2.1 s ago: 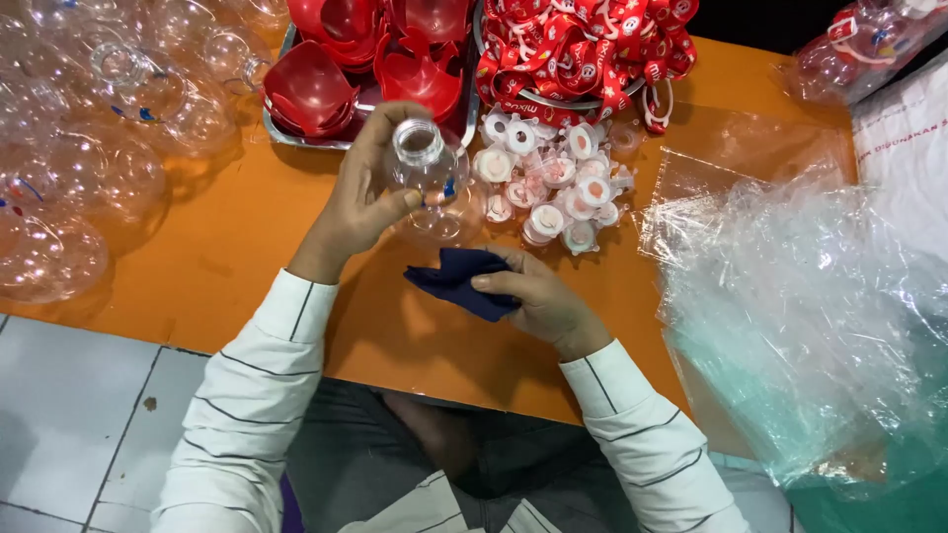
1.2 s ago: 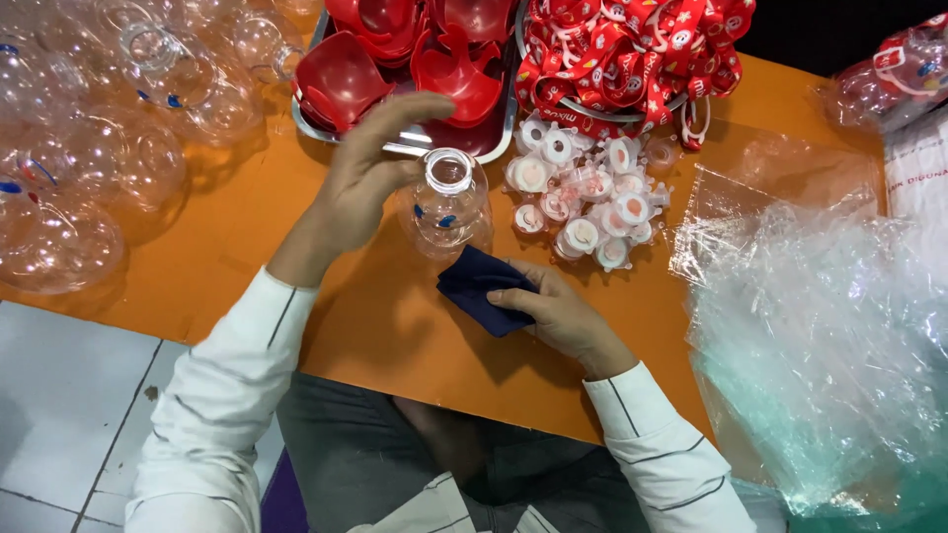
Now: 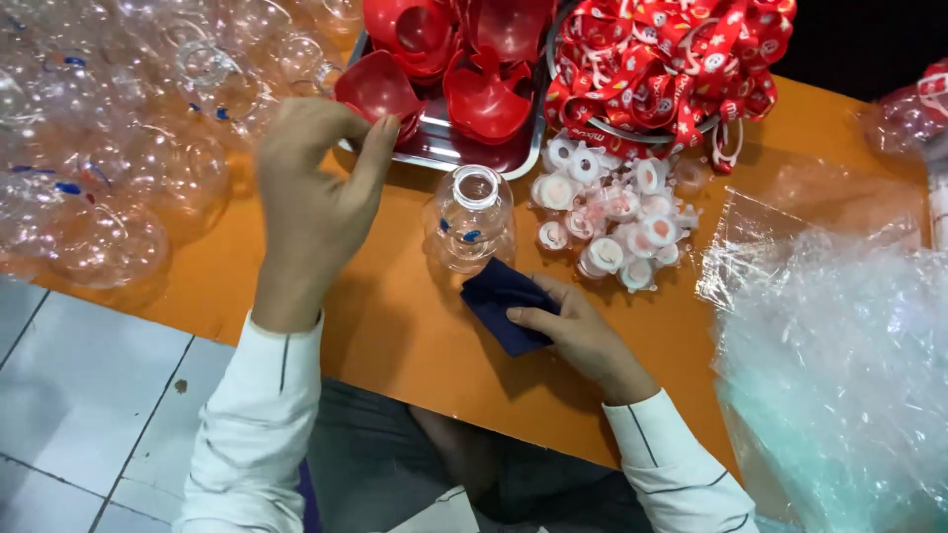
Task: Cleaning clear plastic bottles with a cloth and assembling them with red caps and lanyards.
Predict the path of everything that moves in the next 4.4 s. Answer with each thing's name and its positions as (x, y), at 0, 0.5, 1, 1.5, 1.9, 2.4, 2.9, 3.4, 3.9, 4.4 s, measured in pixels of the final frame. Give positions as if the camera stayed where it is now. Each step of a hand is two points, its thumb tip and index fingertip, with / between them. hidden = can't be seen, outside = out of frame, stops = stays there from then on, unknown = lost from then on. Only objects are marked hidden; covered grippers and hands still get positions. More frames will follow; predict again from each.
dark blue cloth: (505, 305) (506, 308) (507, 310) (599, 247) (690, 237) (652, 213) (712, 214) (728, 195) (670, 209) (667, 205)
red plastic cap: (376, 89) (380, 92) (389, 92) (321, 36) (680, 228) (661, 177) (661, 206) (665, 200) (627, 195) (631, 188)
left hand: (389, 117)/(381, 154) (365, 146)/(382, 130) (384, 83)/(389, 105) (212, 31)/(251, 54) (640, 243)/(653, 250) (612, 147)/(622, 157) (631, 192)/(642, 164) (633, 199)/(664, 191) (600, 190)/(611, 194) (599, 193)/(615, 195)
right hand: (508, 313)/(495, 290) (509, 315)/(494, 290) (509, 317)/(494, 294) (600, 255)/(604, 227) (656, 279)/(696, 229) (601, 270)/(634, 202) (709, 210)/(724, 180) (724, 236)/(746, 175) (669, 247)/(683, 179) (644, 234)/(652, 179)

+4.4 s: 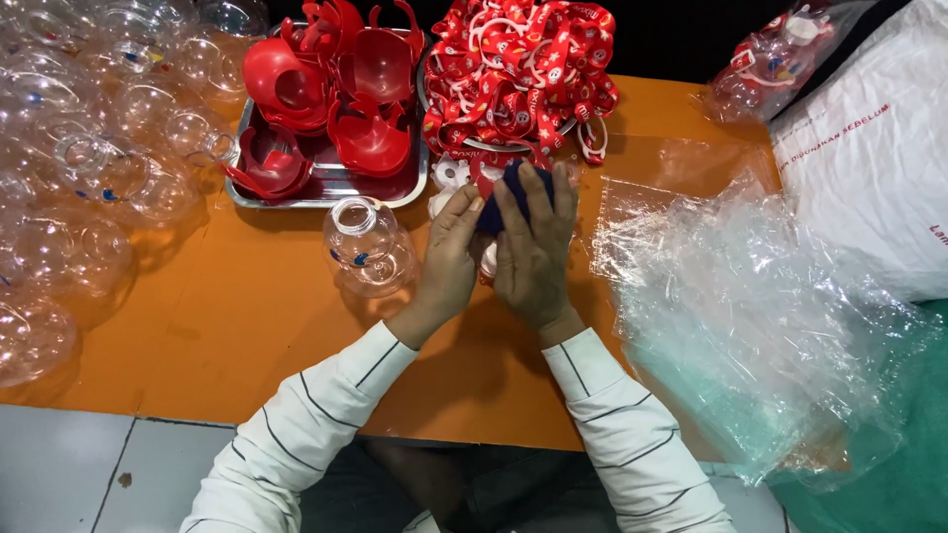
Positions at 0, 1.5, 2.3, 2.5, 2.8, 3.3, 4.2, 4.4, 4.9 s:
dark blue cloth: (514, 200) (522, 195) (550, 225) (543, 233) (522, 231) (481, 251) (512, 216) (503, 217) (462, 230)
red plastic cap: (495, 192) (497, 200) (504, 239) (503, 236) (504, 236) (488, 224) (496, 246) (490, 243) (459, 207)
left hand: (472, 202)/(486, 201) (476, 215)/(492, 233) (481, 208)/(482, 223) (510, 218)/(474, 217) (482, 194)/(481, 198) (445, 198)/(490, 191) (458, 208)/(482, 200) (453, 200)/(482, 192) (428, 165)/(469, 170)
right hand: (503, 228)/(495, 180) (488, 236)/(480, 207) (565, 189)/(535, 185) (553, 213)/(537, 201) (511, 225)/(513, 199) (471, 254)/(463, 240) (521, 211)/(514, 209) (510, 217)/(505, 210) (468, 268)/(457, 251)

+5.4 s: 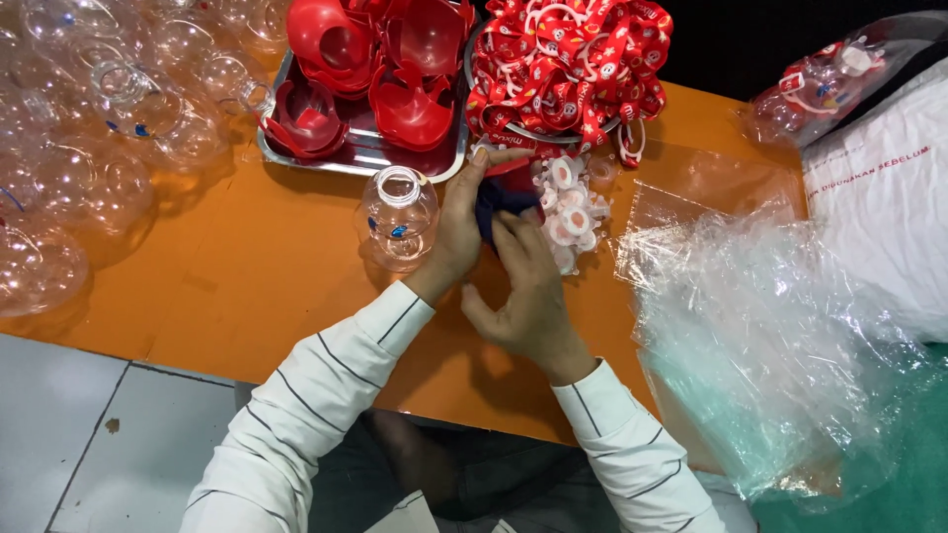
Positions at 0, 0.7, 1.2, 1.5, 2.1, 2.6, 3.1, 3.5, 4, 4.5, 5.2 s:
dark blue cloth: (502, 206) (504, 211) (532, 211) (513, 218) (505, 197) (528, 200) (505, 241) (509, 240) (616, 252) (580, 245) (575, 187)
red plastic cap: (508, 190) (505, 191) (513, 214) (522, 210) (514, 207) (507, 235) (516, 217) (511, 217) (560, 226) (551, 213) (543, 212)
left hand: (485, 149)/(531, 144) (473, 152)/(514, 149) (468, 170)/(504, 172) (482, 171)/(524, 157) (494, 182)/(519, 165) (485, 195)/(500, 175) (492, 175)/(531, 179) (484, 177)/(523, 179) (523, 201)/(549, 202) (526, 183)/(551, 195) (557, 257)/(568, 237)
right hand: (472, 287)/(484, 221) (459, 295)/(480, 227) (466, 287)/(509, 213) (487, 302)/(492, 234) (466, 315)/(473, 229) (476, 294)/(524, 211) (488, 291)/(488, 251) (487, 299)/(493, 254) (589, 244)/(596, 242) (577, 281)/(584, 225) (577, 223)/(570, 173)

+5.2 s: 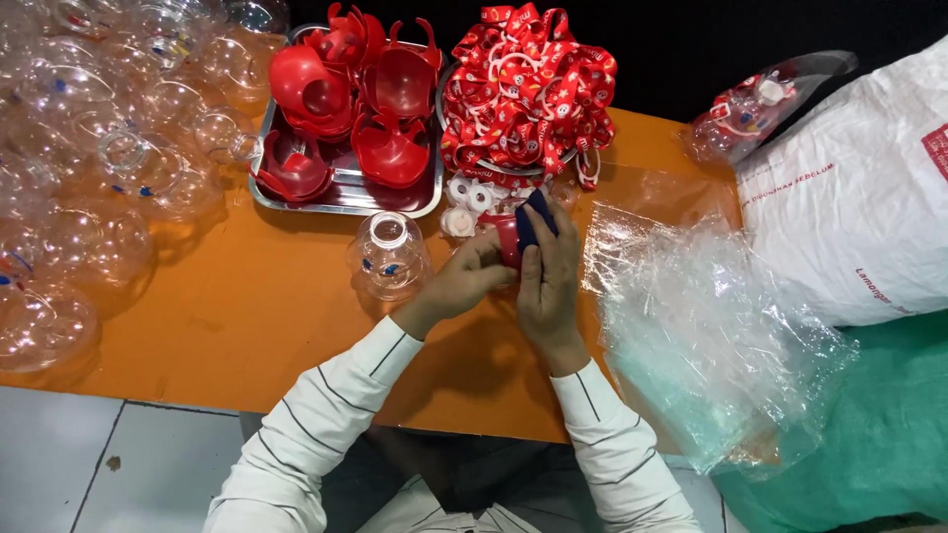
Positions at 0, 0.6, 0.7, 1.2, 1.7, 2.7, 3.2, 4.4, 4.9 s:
dark blue cloth: (533, 221) (532, 229) (545, 234) (570, 211) (559, 217) (486, 245) (481, 254) (493, 249) (523, 247)
red plastic cap: (510, 238) (526, 245) (532, 246) (523, 234) (521, 223) (499, 231) (495, 232) (508, 237) (511, 262)
left hand: (523, 274)/(531, 258) (520, 289)/(513, 302) (523, 286)/(533, 301) (491, 257)/(524, 246) (541, 264)/(488, 197) (460, 207)/(496, 204) (459, 196)/(494, 212) (482, 224)/(517, 215) (490, 239)/(519, 224)
right hand: (536, 250)/(528, 209) (537, 258)/(528, 214) (557, 263)/(553, 212) (575, 242)/(551, 225) (567, 229)/(540, 219) (482, 257)/(480, 251) (488, 270)/(481, 253) (486, 266)/(480, 252) (521, 244)/(532, 246)

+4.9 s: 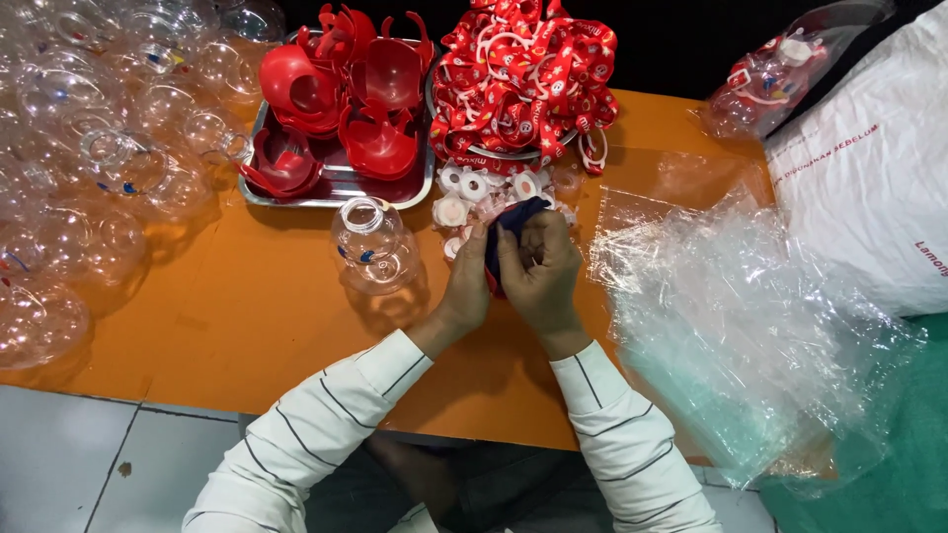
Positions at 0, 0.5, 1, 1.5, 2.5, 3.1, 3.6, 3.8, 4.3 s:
dark blue cloth: (511, 231) (516, 224) (513, 210) (488, 230) (463, 229) (484, 221) (491, 218) (497, 220) (486, 214)
red plastic cap: (502, 252) (498, 248) (497, 241) (494, 239) (483, 217) (466, 208) (480, 218) (480, 224) (503, 229)
left hand: (476, 226)/(510, 209) (466, 217)/(503, 205) (465, 215)/(502, 202) (473, 216)/(504, 200) (449, 193)/(475, 206) (423, 186)/(450, 178) (447, 200)/(478, 199) (448, 192)/(472, 195) (461, 214)/(494, 194)
right hand: (509, 228)/(521, 229) (524, 237)/(531, 233) (512, 228)/(518, 220) (490, 244)/(496, 219) (445, 272)/(456, 211) (458, 266)/(453, 226) (431, 288)/(461, 214) (427, 289)/(467, 213) (489, 284)/(484, 203)

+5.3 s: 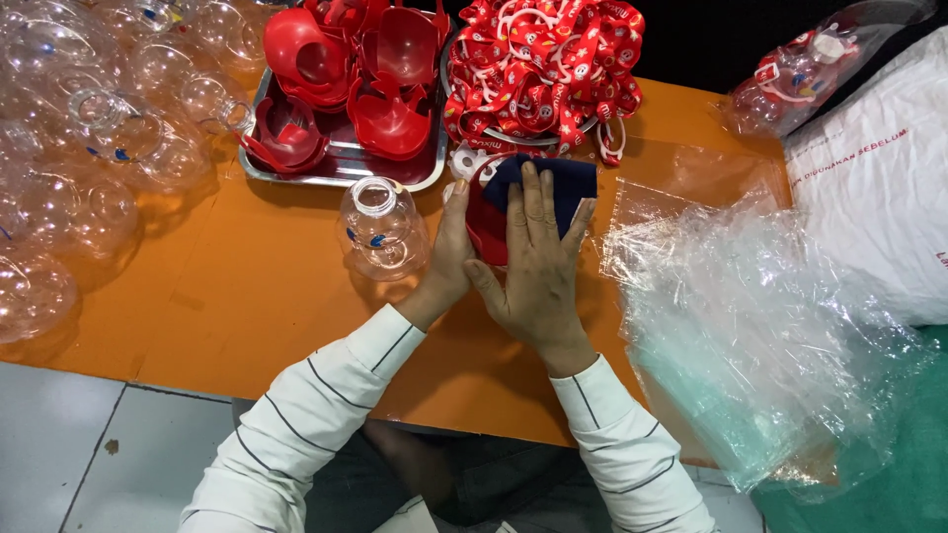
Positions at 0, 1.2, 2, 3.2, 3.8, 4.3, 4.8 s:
dark blue cloth: (539, 190) (512, 209) (499, 200) (537, 221) (523, 232) (520, 228) (524, 235)
red plastic cap: (495, 216) (496, 205) (478, 203) (491, 207) (496, 221) (502, 222) (497, 228)
left hand: (463, 175)/(509, 171) (466, 176)/(499, 173) (442, 172)/(482, 165) (463, 166)/(492, 168) (488, 179)/(516, 178) (483, 183)/(510, 174) (487, 180)/(522, 180)
right hand: (463, 259)/(509, 182) (481, 248)/(487, 226) (437, 283)/(471, 228) (569, 208)/(567, 186) (534, 210)/(569, 221) (513, 231)/(509, 225) (529, 228)/(541, 189)

